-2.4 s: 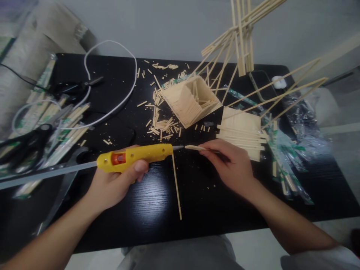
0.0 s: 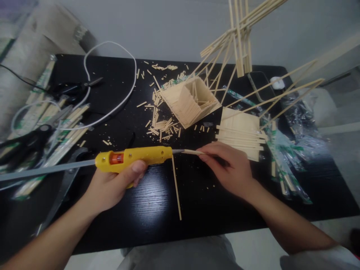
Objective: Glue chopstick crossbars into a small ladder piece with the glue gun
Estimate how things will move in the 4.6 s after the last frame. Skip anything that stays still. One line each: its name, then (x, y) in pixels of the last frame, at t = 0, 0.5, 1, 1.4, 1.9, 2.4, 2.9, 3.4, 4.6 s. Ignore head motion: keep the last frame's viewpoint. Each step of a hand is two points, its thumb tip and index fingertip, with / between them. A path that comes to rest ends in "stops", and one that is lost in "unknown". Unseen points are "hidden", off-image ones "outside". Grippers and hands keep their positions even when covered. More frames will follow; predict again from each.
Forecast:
yellow glue gun: (134, 158) (134, 158) (136, 163) (135, 162) (145, 171) (148, 175) stops
narrow chopstick ladder piece: (205, 154) (205, 154) (201, 158) (203, 168) stops
left hand: (143, 160)/(137, 180) (143, 160)/(137, 180) (152, 168)/(151, 172) (153, 164)/(149, 165) (156, 172)/(151, 163) (164, 173)/(157, 164) (164, 172)/(157, 163) (161, 171)/(155, 163) (164, 171)/(156, 164)
right hand: (201, 155)/(194, 155) (202, 154)/(197, 155) (196, 162)/(194, 161) (194, 165)/(194, 166) (192, 166)/(193, 166) (192, 165)/(193, 166) stops

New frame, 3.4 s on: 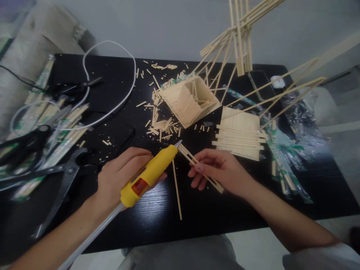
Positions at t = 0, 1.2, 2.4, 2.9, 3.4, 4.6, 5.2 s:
yellow glue gun: (150, 175) (150, 174) (154, 178) (149, 173) (150, 174) (153, 175) (162, 181)
left hand: (161, 171)/(155, 163) (164, 171)/(156, 164) (168, 176)/(157, 172) (166, 169)/(156, 169) (166, 169)/(157, 171) (162, 171)/(158, 165) (167, 175)/(162, 169)

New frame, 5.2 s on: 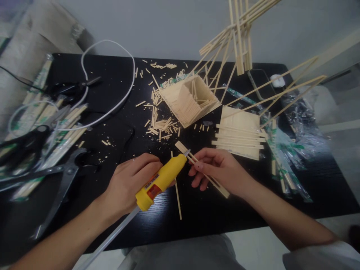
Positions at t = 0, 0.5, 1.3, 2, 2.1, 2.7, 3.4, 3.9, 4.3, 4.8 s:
yellow glue gun: (161, 181) (151, 172) (147, 171) (157, 178) (153, 175) (159, 178) (152, 172) (154, 179) (152, 176) (155, 177)
left hand: (166, 175)/(162, 169) (163, 168)/(156, 163) (163, 169)/(155, 163) (163, 173)/(157, 166) (162, 172)/(156, 165) (165, 173)/(160, 167) (161, 169)/(156, 164) (167, 175)/(159, 169) (164, 172)/(157, 165) (163, 172)/(158, 167)

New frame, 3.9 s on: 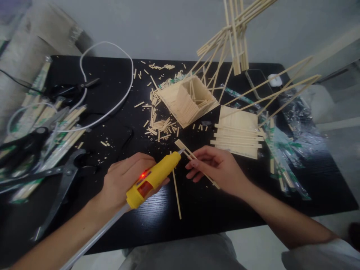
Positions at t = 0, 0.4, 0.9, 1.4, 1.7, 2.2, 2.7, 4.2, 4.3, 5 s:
yellow glue gun: (154, 179) (151, 176) (154, 177) (154, 179) (140, 169) (142, 169) (136, 156) (149, 165) (151, 167) (145, 166)
left hand: (166, 175)/(158, 169) (163, 172)/(156, 165) (162, 172)/(157, 167) (163, 175)/(157, 167) (151, 163)/(147, 158) (154, 164)/(148, 161) (157, 157)/(157, 160) (166, 166)/(159, 166) (169, 169)/(160, 170) (164, 165)/(156, 166)
right hand: (188, 161)/(190, 161) (188, 162)/(190, 162) (190, 162)/(192, 162) (190, 160)/(192, 161) (190, 161)/(192, 163) (190, 158)/(191, 159) (194, 150)/(200, 153) (189, 159)/(185, 157) (189, 160)/(186, 159) (190, 164)/(185, 164)

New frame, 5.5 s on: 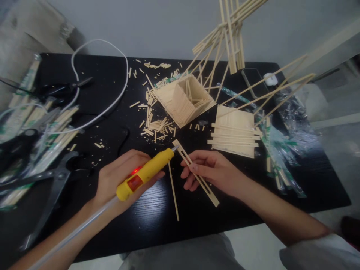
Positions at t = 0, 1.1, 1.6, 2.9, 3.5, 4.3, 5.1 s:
yellow glue gun: (146, 173) (142, 171) (150, 177) (144, 183) (144, 182) (142, 181) (140, 179)
narrow chopstick ladder piece: (196, 173) (195, 172) (195, 174) (193, 167) (191, 165) (192, 166) (195, 169)
left hand: (161, 171)/(154, 169) (157, 169)/(151, 166) (162, 171)/(155, 168) (164, 179)/(149, 177) (163, 178)/(148, 180) (159, 175)/(144, 178) (154, 172)/(149, 165)
right hand: (186, 165)/(182, 165) (185, 166)/(181, 166) (184, 168)/(181, 168) (183, 167)/(180, 161) (184, 167)/(179, 159) (184, 167)/(178, 159) (185, 168)/(179, 163)

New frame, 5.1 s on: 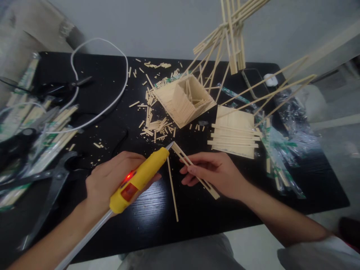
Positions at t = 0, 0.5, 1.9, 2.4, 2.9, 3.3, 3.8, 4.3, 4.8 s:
yellow glue gun: (140, 179) (143, 178) (149, 178) (148, 178) (146, 180) (147, 182) (143, 178) (150, 183) (147, 176)
left hand: (154, 173)/(149, 165) (154, 172)/(151, 167) (153, 171)/(150, 167) (155, 173)/(151, 166) (160, 175)/(149, 171) (162, 175)/(147, 176) (157, 172)/(145, 172) (153, 177)/(153, 168) (150, 170)/(150, 167)

